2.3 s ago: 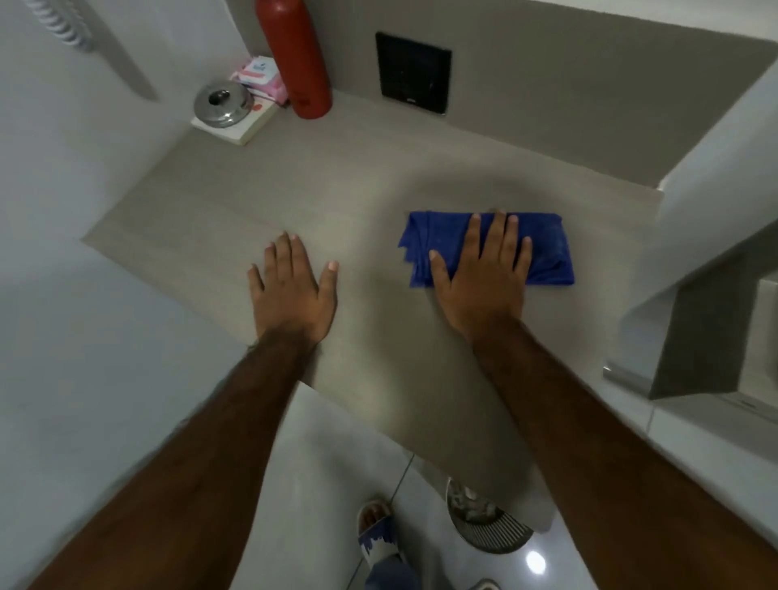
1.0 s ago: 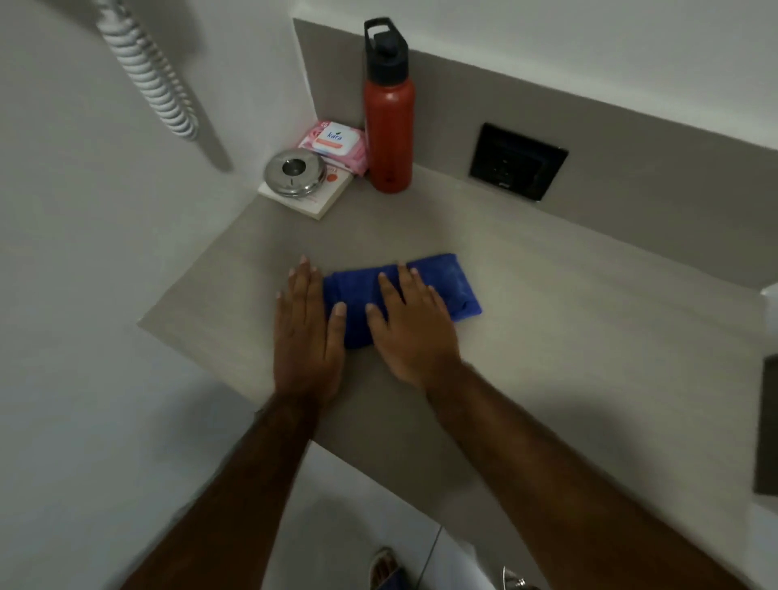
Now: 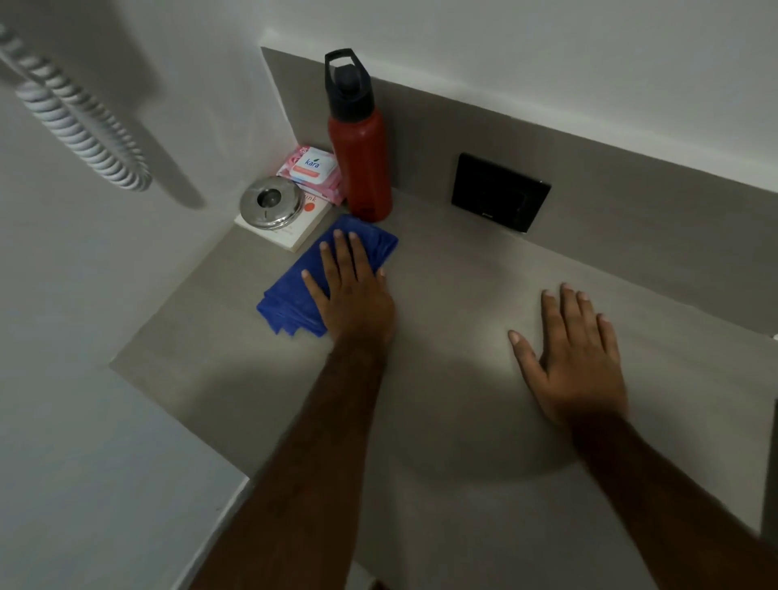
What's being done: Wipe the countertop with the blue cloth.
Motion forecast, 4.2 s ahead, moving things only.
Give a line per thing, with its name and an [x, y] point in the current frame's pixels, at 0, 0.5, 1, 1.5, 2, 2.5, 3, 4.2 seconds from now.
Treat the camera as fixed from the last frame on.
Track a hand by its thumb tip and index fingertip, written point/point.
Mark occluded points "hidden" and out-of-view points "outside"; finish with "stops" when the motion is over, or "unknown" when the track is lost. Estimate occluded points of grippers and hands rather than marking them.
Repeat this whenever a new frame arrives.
blue cloth: [326, 275] [328, 276] [223, 317] [183, 322] [318, 364] [406, 247] [433, 257] [553, 400]
left hand: [377, 269]/[342, 242] [392, 264]/[356, 244] [276, 300]/[244, 279] [234, 306]/[202, 286] [397, 383]/[355, 338] [504, 240]/[448, 219] [483, 272]/[461, 237] [543, 436]/[524, 434]
right hand: [521, 333]/[555, 293] [521, 334]/[556, 294] [521, 334]/[556, 293] [521, 335]/[554, 294] [531, 347]/[556, 300] [577, 359]/[603, 314] [579, 359]/[605, 315] [644, 425]/[647, 414]

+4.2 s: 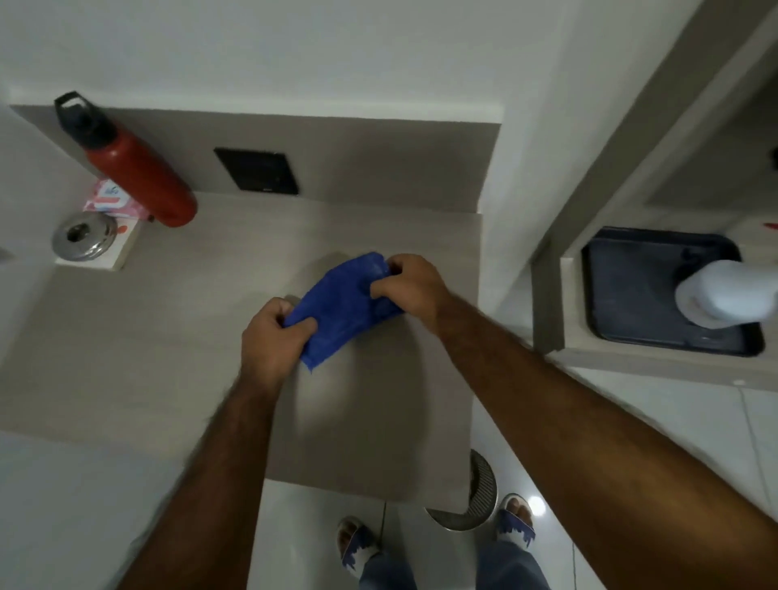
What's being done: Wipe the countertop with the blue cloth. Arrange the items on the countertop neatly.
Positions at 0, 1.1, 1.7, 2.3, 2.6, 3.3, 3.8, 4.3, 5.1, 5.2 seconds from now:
blue cloth: [344, 307] [613, 288] [614, 285] [614, 285] [614, 285] [614, 285] [614, 285] [614, 285] hidden hidden
red water bottle: [131, 164] [131, 164] [131, 164] [131, 164] [131, 164] [129, 164] [259, 199] [302, 177] [33, 199] [33, 199]
left hand: [311, 326]/[298, 330] [641, 245]/[658, 227] [478, 299]/[491, 272] [200, 336]/[156, 318] [174, 324]/[128, 310] [177, 322]/[131, 306] [174, 322]/[132, 308] [172, 321]/[130, 307] [132, 328]/[90, 313] [131, 329]/[91, 314]
right hand: [374, 294]/[379, 288] [652, 313]/[640, 323] [522, 327]/[531, 292] [288, 312]/[321, 270] [212, 277]/[254, 239] [140, 215]/[182, 187] [289, 239]/[342, 222] [350, 210]/[402, 200] [157, 244]/[186, 213] [124, 232]/[146, 198]

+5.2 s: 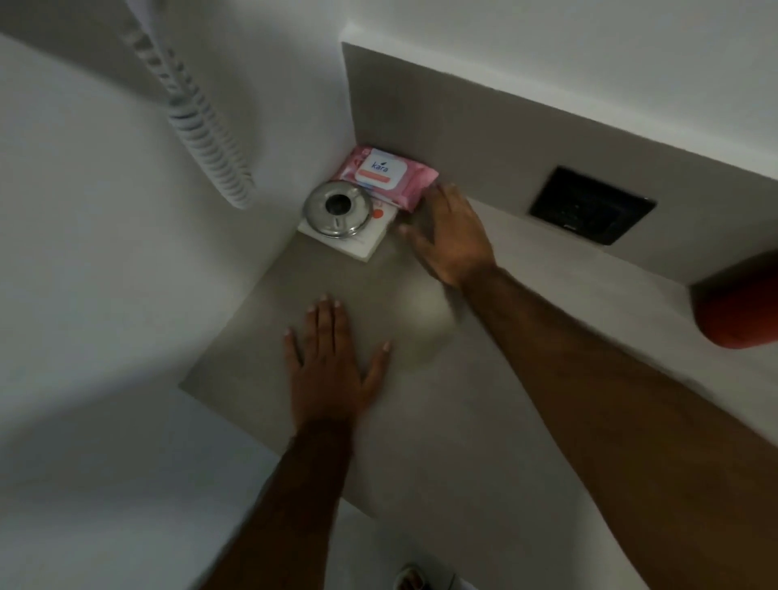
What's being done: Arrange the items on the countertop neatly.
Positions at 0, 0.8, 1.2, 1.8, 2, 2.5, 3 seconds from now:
pink wet wipes pack: [389, 175] [522, 247] [608, 273] stops
round steel ashtray: [338, 208] [338, 208] [338, 208] [338, 208] [339, 212] [487, 229] [487, 231]
right hand: [405, 227]/[432, 192] [520, 276]/[526, 247] [607, 296]/[619, 273] [356, 241]/[348, 199] [346, 238]/[337, 213] [478, 258]/[481, 229] [489, 271]/[519, 231]

